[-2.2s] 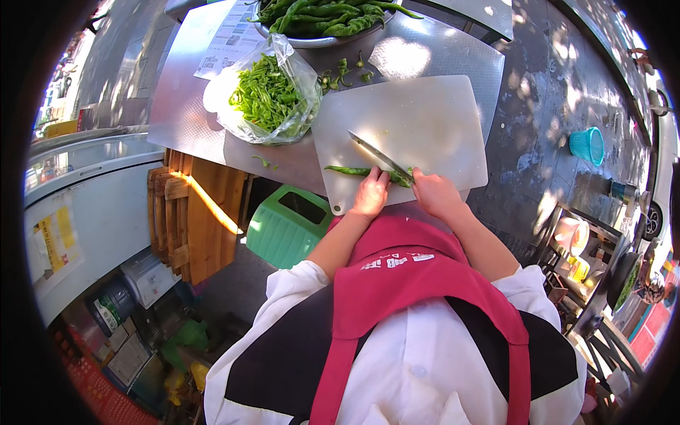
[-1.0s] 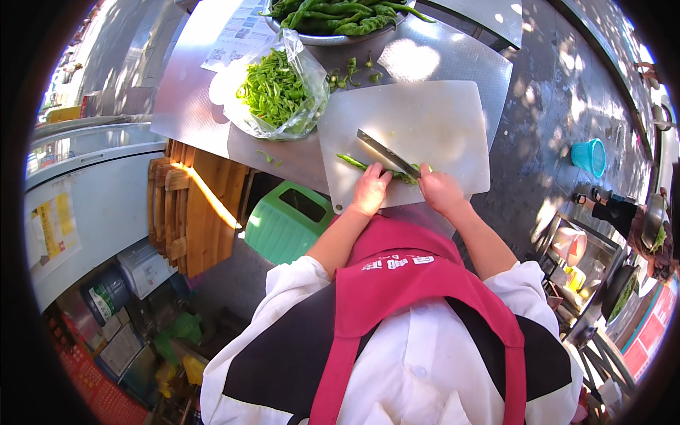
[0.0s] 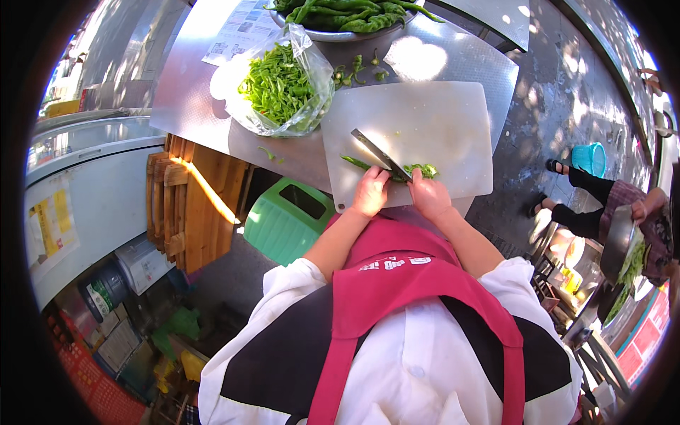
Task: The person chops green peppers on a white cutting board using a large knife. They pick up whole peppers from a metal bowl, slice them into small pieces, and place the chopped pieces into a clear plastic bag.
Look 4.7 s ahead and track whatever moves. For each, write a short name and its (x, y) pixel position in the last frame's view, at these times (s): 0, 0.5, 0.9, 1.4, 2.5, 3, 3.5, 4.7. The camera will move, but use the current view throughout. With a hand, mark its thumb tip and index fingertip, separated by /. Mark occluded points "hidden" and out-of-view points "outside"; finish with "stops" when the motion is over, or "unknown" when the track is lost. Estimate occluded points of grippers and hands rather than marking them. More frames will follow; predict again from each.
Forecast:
large kitchen knife: (385, 157) (402, 161) (393, 162) (389, 159) (393, 151) (392, 161) (395, 168) (376, 161)
right hand: (413, 185)/(419, 180) (438, 188)/(438, 180) (425, 188)/(426, 180) (420, 189)/(422, 180) (415, 182)/(421, 175) (416, 190)/(422, 184) (431, 194)/(430, 185) (408, 193)/(409, 182)

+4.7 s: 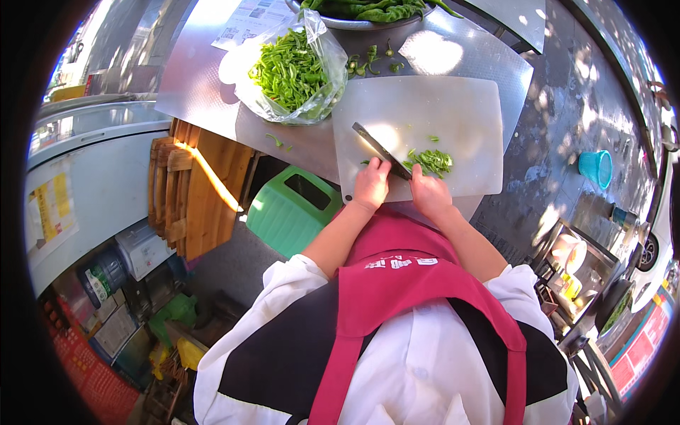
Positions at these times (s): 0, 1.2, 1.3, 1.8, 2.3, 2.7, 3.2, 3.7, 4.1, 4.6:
large kitchen knife: (385, 153) (386, 155) (391, 159) (390, 157) (385, 158) (397, 165) (394, 161) (382, 154) (377, 152) (383, 162)
right hand: (416, 187)/(418, 176) (417, 186)/(421, 180) (422, 187)/(425, 182) (424, 181)/(426, 175) (420, 187)/(418, 175) (426, 189)/(430, 181) (428, 191)/(427, 181) (414, 183)/(416, 174) (405, 183)/(411, 177) (424, 191)/(419, 178)

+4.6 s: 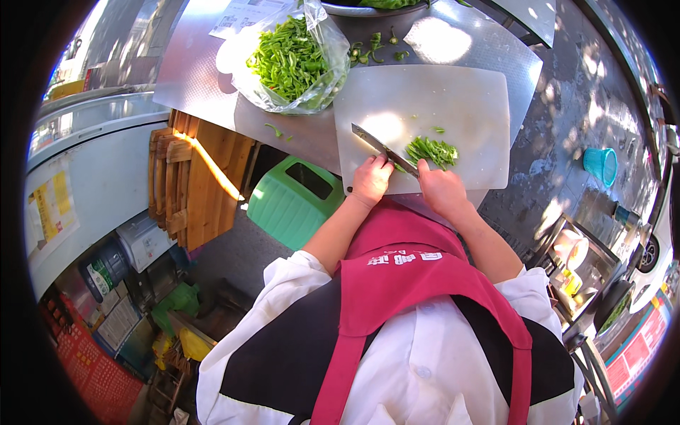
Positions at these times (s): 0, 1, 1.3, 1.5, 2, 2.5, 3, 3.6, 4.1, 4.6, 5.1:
large kitchen knife: (388, 152) (386, 147) (386, 148) (388, 149) (386, 151) (383, 150) (381, 149) (383, 136) (372, 148) (407, 151) (419, 139)
pile of sliced green pepper: (432, 152) (432, 152) (432, 152) (432, 152) (432, 152) (432, 152) (432, 152) (432, 152) (432, 152) (438, 151) (461, 132)
left hand: (386, 170)/(391, 167) (387, 173)/(392, 168) (389, 173)/(394, 168) (390, 173)/(395, 169) (390, 171)/(394, 166) (391, 167)/(391, 162) (387, 169)/(388, 164) (384, 170)/(388, 165) (385, 169)/(388, 165) (351, 171)/(349, 170) (361, 72)/(360, 68)
right hand: (429, 183)/(424, 170) (417, 175)/(422, 166) (424, 177)/(422, 167) (421, 179)/(424, 170) (424, 179)/(425, 171) (423, 182)/(420, 169) (421, 177)/(419, 167) (417, 167)/(416, 160) (413, 178)/(410, 168) (433, 179)/(438, 171) (438, 174)/(445, 171)

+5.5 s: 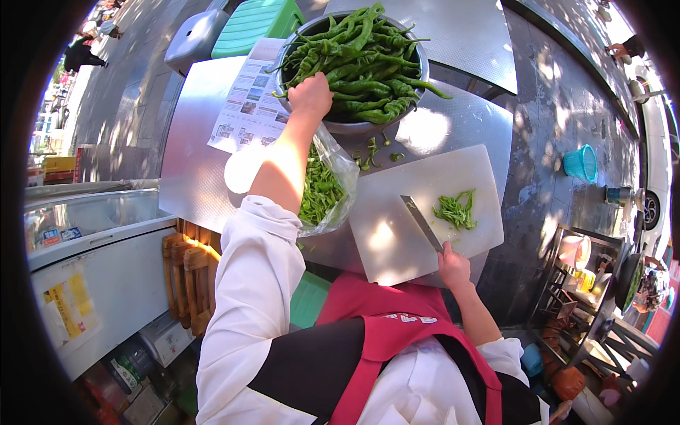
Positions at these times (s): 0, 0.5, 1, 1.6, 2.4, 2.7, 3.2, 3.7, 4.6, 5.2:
large kitchen knife: (423, 225) (425, 220) (423, 233) (422, 234) (443, 217) (447, 227) (428, 234) (422, 232) (408, 223) (418, 222)
long green pepper: (351, 89) (402, 130) (390, 237) stops
green pepper stem end: hidden (456, 142) (416, 228) (416, 226) (416, 222) (392, 175) hidden hidden hidden hidden
left hand: (324, 90)/(317, 83) (377, 138)/(370, 113) (381, 247)/(374, 240) (403, 236)/(403, 232) (419, 228)/(412, 214) (402, 194)/(392, 183) (385, 249)/(387, 239) (400, 244)/(401, 243) (398, 245)/(400, 241) (402, 249)/(404, 246)
right hand: (439, 254)/(445, 248) (437, 251)/(443, 243) (440, 268)/(444, 259) (436, 270)/(440, 260) (446, 256)/(452, 249) (449, 264)/(455, 258) (441, 264)/(448, 258) (448, 258)/(449, 251) (431, 247)/(434, 238) (447, 248)/(447, 241)

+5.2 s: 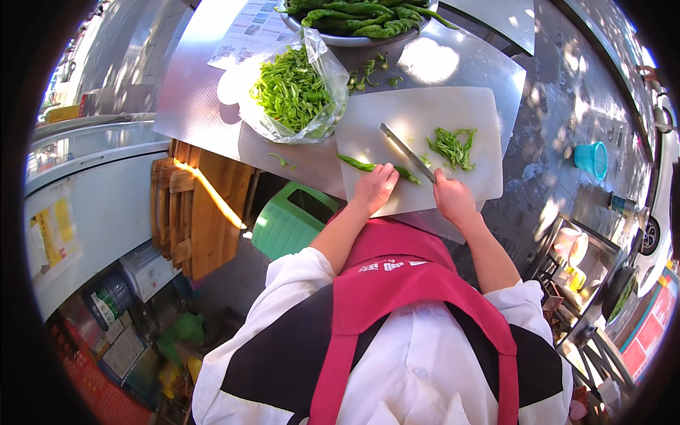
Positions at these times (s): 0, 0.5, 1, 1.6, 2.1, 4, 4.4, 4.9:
large kitchen knife: (410, 154) (396, 159) (391, 159) (386, 158) (380, 157) (390, 158) (384, 158) (393, 157)
left hand: (390, 181)/(392, 177) (388, 185)/(391, 180) (387, 189)/(390, 184) (383, 181)/(384, 176) (379, 183)/(382, 178) (380, 186)/(382, 182) (384, 188)/(387, 183) (375, 176)/(376, 170)
right hand: (439, 187)/(440, 180) (427, 190)/(427, 180) (420, 188)/(421, 180) (416, 190)/(417, 179) (411, 187)/(412, 175) (418, 186)/(421, 177) (414, 188)/(416, 180) (421, 184)/(425, 177)

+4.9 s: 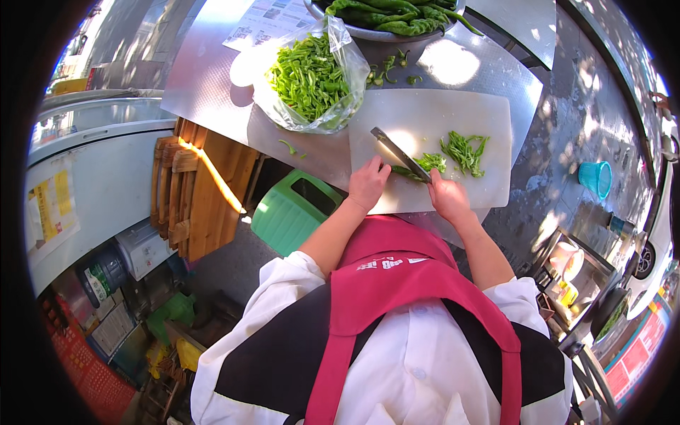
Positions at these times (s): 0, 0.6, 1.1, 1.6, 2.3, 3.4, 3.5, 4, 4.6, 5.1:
large kitchen knife: (404, 156) (410, 159) (399, 150) (398, 154) (399, 150) (393, 155) (385, 151) (386, 150) (387, 154) (391, 155)
right hand: (430, 186)/(434, 179) (439, 190)/(438, 180) (425, 184)/(428, 176) (422, 185)/(427, 178) (428, 183)/(428, 171) (422, 185)/(423, 176) (417, 182)/(418, 175) (409, 180)/(414, 174) (412, 184)/(417, 177) (416, 186)/(419, 177)

